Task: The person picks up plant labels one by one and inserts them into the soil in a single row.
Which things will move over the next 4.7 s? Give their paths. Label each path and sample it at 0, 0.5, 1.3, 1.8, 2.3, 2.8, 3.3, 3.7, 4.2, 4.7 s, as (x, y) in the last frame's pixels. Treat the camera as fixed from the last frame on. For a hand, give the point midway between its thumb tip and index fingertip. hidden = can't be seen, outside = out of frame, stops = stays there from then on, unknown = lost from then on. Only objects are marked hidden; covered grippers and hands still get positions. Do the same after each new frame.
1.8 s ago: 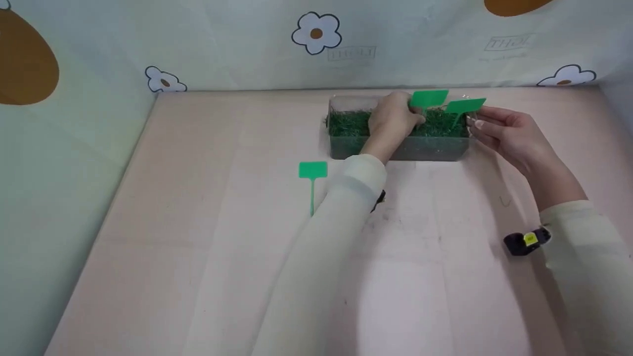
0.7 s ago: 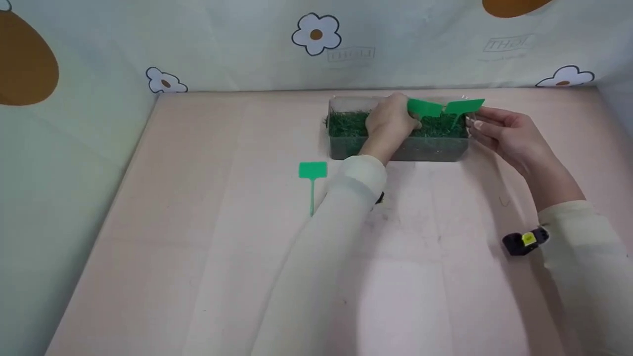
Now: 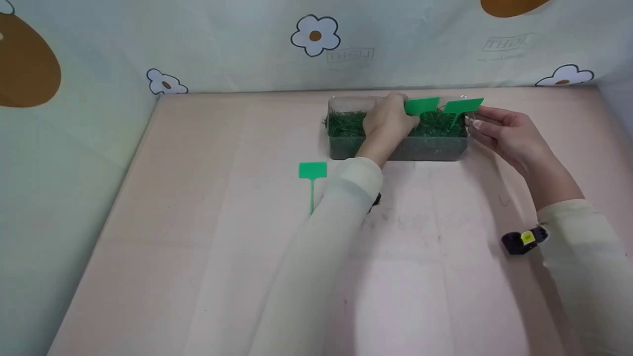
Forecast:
left hand: (412, 117) (408, 119) (386, 112) (379, 117) (373, 126) (365, 147) (364, 173) (364, 186) (361, 202) (356, 198)

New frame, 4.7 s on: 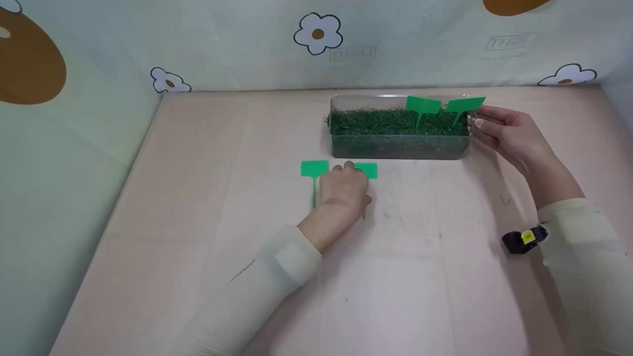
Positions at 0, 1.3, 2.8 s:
green plastic plant label: (365, 171) (386, 181) (388, 125)
left hand: (357, 195) (356, 194) (371, 152)

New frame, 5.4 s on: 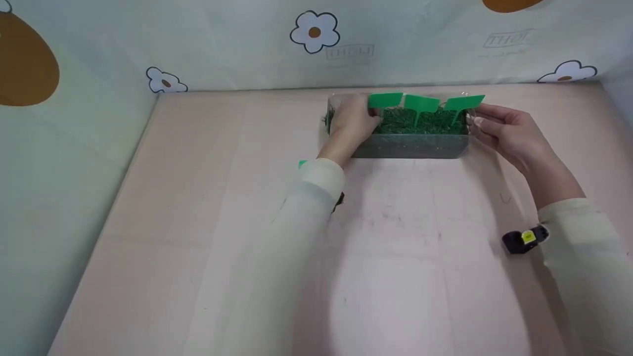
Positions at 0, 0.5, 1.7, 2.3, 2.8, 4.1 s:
left hand: (376, 116) (376, 117) (369, 108) (360, 101) (351, 99) (316, 158)

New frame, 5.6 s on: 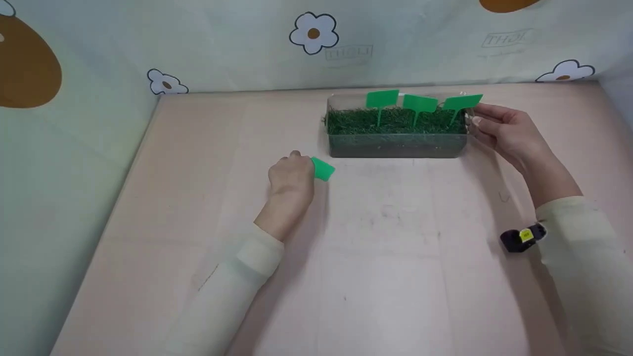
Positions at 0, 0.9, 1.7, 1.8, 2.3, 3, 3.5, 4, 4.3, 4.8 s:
green plastic plant label: (321, 169) (326, 174) (331, 170) (332, 166) (338, 142) (340, 103) (340, 90) (343, 94) (347, 94) (350, 97)
left hand: (298, 182) (295, 193) (300, 192) (303, 189) (314, 168) (325, 134) (332, 116) (342, 110) (342, 115) (344, 121)

